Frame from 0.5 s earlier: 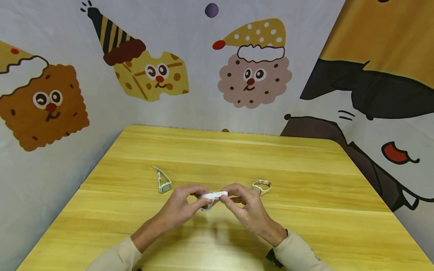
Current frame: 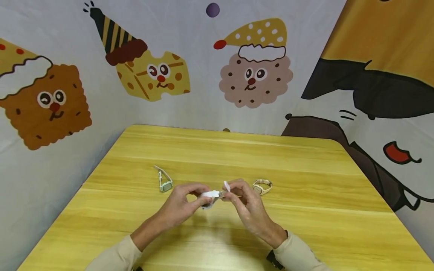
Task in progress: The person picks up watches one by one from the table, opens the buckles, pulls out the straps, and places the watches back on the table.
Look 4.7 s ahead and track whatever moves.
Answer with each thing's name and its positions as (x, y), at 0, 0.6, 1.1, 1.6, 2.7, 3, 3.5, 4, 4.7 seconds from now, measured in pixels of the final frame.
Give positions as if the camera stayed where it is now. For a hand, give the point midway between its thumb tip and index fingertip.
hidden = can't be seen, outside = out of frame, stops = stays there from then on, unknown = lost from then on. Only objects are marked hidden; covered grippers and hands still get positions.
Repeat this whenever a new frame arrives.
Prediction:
white watch: (213, 198) (215, 198) (217, 200) (218, 202) (217, 206) stops
left hand: (212, 199) (217, 197) (223, 199) (224, 202) (219, 204) (219, 200) (217, 197) (213, 193) (213, 192)
right hand: (227, 193) (229, 191) (228, 190) (229, 190) (223, 197) (220, 202) (220, 200) (220, 202) (220, 207)

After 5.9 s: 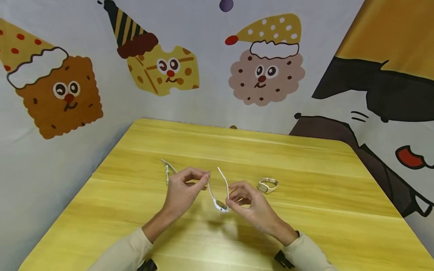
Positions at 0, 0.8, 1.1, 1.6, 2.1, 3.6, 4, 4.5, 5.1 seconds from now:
white watch: (220, 202) (226, 201) (228, 202) (227, 197) (226, 198) (233, 196) (234, 197) (229, 188) (227, 175)
left hand: (209, 179) (217, 179) (222, 185) (221, 183) (222, 185) (220, 187) (222, 190) (217, 184) (215, 173)
right hand: (227, 198) (222, 199) (223, 197) (221, 195) (222, 195) (226, 201) (226, 201) (232, 196) (238, 206)

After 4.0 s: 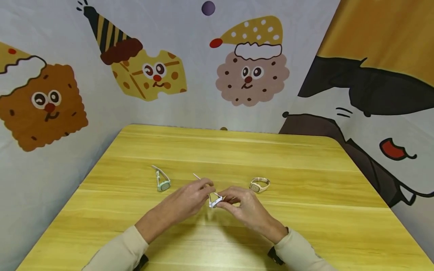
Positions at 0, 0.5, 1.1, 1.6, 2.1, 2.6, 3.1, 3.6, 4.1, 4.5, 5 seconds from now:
white watch: (214, 199) (212, 190) (212, 177) (199, 172) (195, 173) stops
beige watch: (259, 184) (259, 184) (259, 184) (259, 184) (259, 184) (259, 184) (259, 185) (254, 188) (247, 189) (238, 193) (231, 196)
left hand: (212, 193) (207, 186) (206, 175) (194, 175) (190, 172) (200, 167) (222, 179) (225, 181) (224, 182) (229, 187) (229, 197)
right hand: (216, 204) (222, 198) (229, 208) (232, 213) (231, 215) (258, 182) (263, 182) (261, 186) (254, 187) (243, 192) (232, 199)

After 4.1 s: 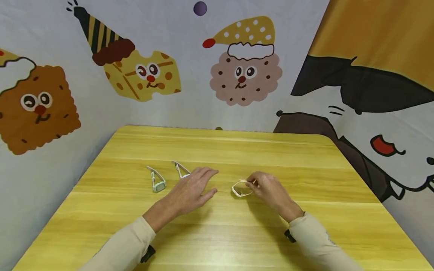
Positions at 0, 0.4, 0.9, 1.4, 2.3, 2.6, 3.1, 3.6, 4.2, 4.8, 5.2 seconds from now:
beige watch: (242, 188) (233, 192) (226, 195) (224, 195) (222, 201) (223, 200) (223, 198) (219, 195) (219, 194) (218, 200) (218, 202)
left hand: (219, 181) (223, 187) (224, 196) (223, 196) (223, 202) (221, 200) (221, 198) (216, 195) (222, 194) (223, 203) (223, 202)
right hand: (248, 186) (238, 191) (227, 198) (226, 199) (225, 204) (227, 201) (226, 197) (225, 192) (226, 195) (224, 206) (223, 205)

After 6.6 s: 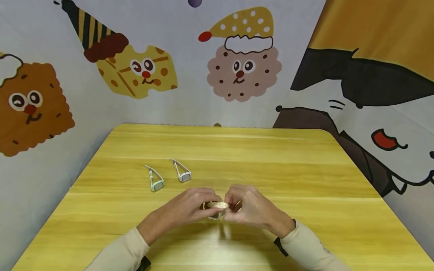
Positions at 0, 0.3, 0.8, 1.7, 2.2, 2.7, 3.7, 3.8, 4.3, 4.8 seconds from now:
beige watch: (217, 209) (219, 205) (220, 204) (217, 199) (216, 199) (216, 197) (218, 197) (219, 198) (220, 200) (221, 202)
left hand: (223, 211) (221, 208) (222, 206) (218, 201) (218, 201) (218, 198) (221, 198) (221, 198) (222, 202) (222, 202)
right hand: (229, 213) (230, 208) (224, 206) (222, 201) (218, 201) (220, 198) (226, 194) stops

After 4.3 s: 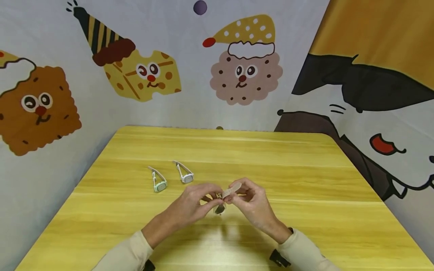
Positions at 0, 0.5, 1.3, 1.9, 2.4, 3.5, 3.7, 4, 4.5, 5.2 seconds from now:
left hand: (224, 202) (224, 202) (221, 200) (220, 199) (218, 197) (215, 194) (214, 192) (213, 188) (210, 183) (217, 185)
right hand: (229, 193) (228, 193) (222, 202) (223, 202) (222, 203) (224, 205) (224, 205) (225, 204) (226, 199) (221, 200)

